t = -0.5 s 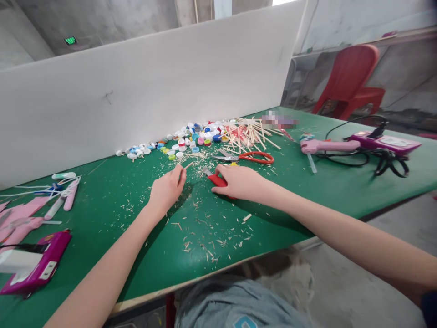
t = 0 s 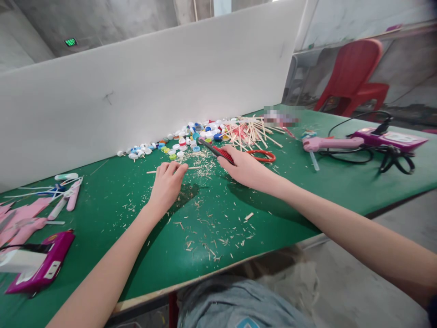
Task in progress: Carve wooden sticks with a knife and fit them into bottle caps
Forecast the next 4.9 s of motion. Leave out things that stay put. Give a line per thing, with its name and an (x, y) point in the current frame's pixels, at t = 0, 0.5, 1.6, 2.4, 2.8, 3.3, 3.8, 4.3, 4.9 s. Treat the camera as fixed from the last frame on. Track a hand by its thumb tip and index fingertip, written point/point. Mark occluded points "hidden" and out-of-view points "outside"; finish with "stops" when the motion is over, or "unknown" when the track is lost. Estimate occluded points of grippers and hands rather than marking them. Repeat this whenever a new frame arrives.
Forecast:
red utility knife: (220, 153) (216, 165) (215, 167) (212, 171) (191, 194) (183, 191) (186, 195) (185, 198) (183, 194)
wooden stick: (175, 169) (177, 171) (177, 171) (169, 178) stops
left hand: (181, 173)/(187, 168) (181, 176)/(192, 172) (183, 177)/(194, 172) (155, 152)/(165, 165) (160, 152)/(167, 168) (164, 152)/(168, 169) (165, 155)/(169, 170) stops
right hand: (218, 157)/(219, 160) (206, 178)/(213, 176) (204, 177)/(219, 181) (202, 177)/(210, 178) (200, 195)/(188, 186) (210, 190)/(185, 189) (212, 192)/(187, 191) (210, 195)/(186, 194) (214, 190)/(185, 191)

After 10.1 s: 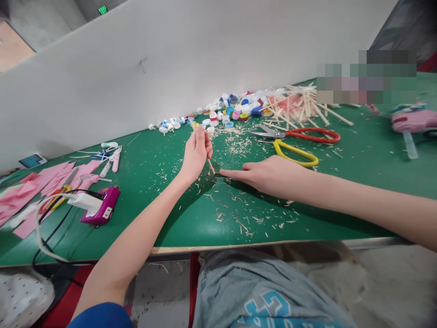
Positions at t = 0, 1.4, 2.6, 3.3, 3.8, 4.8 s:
red utility knife: (218, 175) (217, 169) (217, 171) (217, 173) (218, 173) (218, 164)

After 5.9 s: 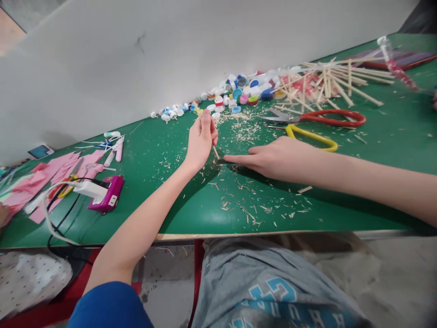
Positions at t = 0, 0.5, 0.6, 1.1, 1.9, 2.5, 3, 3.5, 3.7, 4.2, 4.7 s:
red utility knife: (223, 161) (223, 164) (222, 162) (223, 155) (223, 155) (225, 158) (221, 159) (222, 163) (221, 157) (220, 164) (219, 147)
left hand: (209, 104)/(214, 130) (214, 105)/(215, 129) (214, 106)/(215, 128) (213, 105)/(213, 128) (211, 106)/(213, 128) (202, 107)/(208, 127) (207, 106)/(209, 130) (215, 106)/(214, 134) (215, 108)/(222, 130) (217, 112)/(231, 119) (215, 114)/(226, 119)
right hand: (251, 161)/(226, 156) (254, 162)/(225, 157) (254, 161)/(224, 157) (258, 158)/(224, 152) (255, 161)/(225, 156) (255, 158)/(227, 154) (244, 158)/(223, 155) (249, 160)/(224, 157) (248, 158)/(223, 157) (246, 163)/(222, 159) (255, 151)/(222, 144)

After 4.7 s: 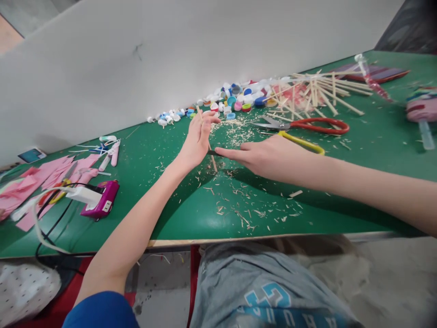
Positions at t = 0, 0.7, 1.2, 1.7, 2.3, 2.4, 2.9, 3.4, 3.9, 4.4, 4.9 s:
red utility knife: (214, 152) (215, 154) (218, 168) (216, 159) (217, 164) (215, 156) (217, 159) (218, 171) (217, 170) (216, 162) (216, 169)
right hand: (247, 157)/(217, 149) (246, 159)/(217, 152) (249, 165)/(221, 164) (251, 161)/(219, 157) (256, 160)/(220, 160) (255, 157)/(219, 155) (248, 160)/(221, 155) (246, 163)/(219, 163) (248, 166)/(217, 164) (250, 163)/(218, 157) (247, 166)/(219, 162)

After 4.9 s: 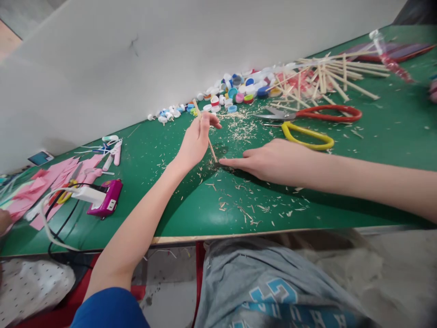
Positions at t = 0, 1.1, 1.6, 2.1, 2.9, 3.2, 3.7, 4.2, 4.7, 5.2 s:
red utility knife: (218, 165) (215, 156) (216, 151) (219, 153) (217, 152) (216, 154) (234, 152) (236, 150) (228, 150) (233, 151)
left hand: (207, 113)/(218, 127) (207, 116)/(218, 122) (210, 116)/(220, 128) (205, 115)/(212, 136) (211, 113)/(216, 131) (212, 116)/(219, 132) (210, 115)/(219, 131) (211, 113)/(220, 130) (203, 115)/(213, 132) (203, 115)/(213, 131)
right hand: (249, 160)/(220, 157) (247, 156)/(218, 156) (251, 154)/(220, 152) (254, 156)/(222, 153) (256, 155)/(220, 151) (255, 156)/(221, 153) (257, 153)/(220, 150) (254, 155)/(221, 148) (247, 154)/(214, 148) (253, 156)/(218, 149)

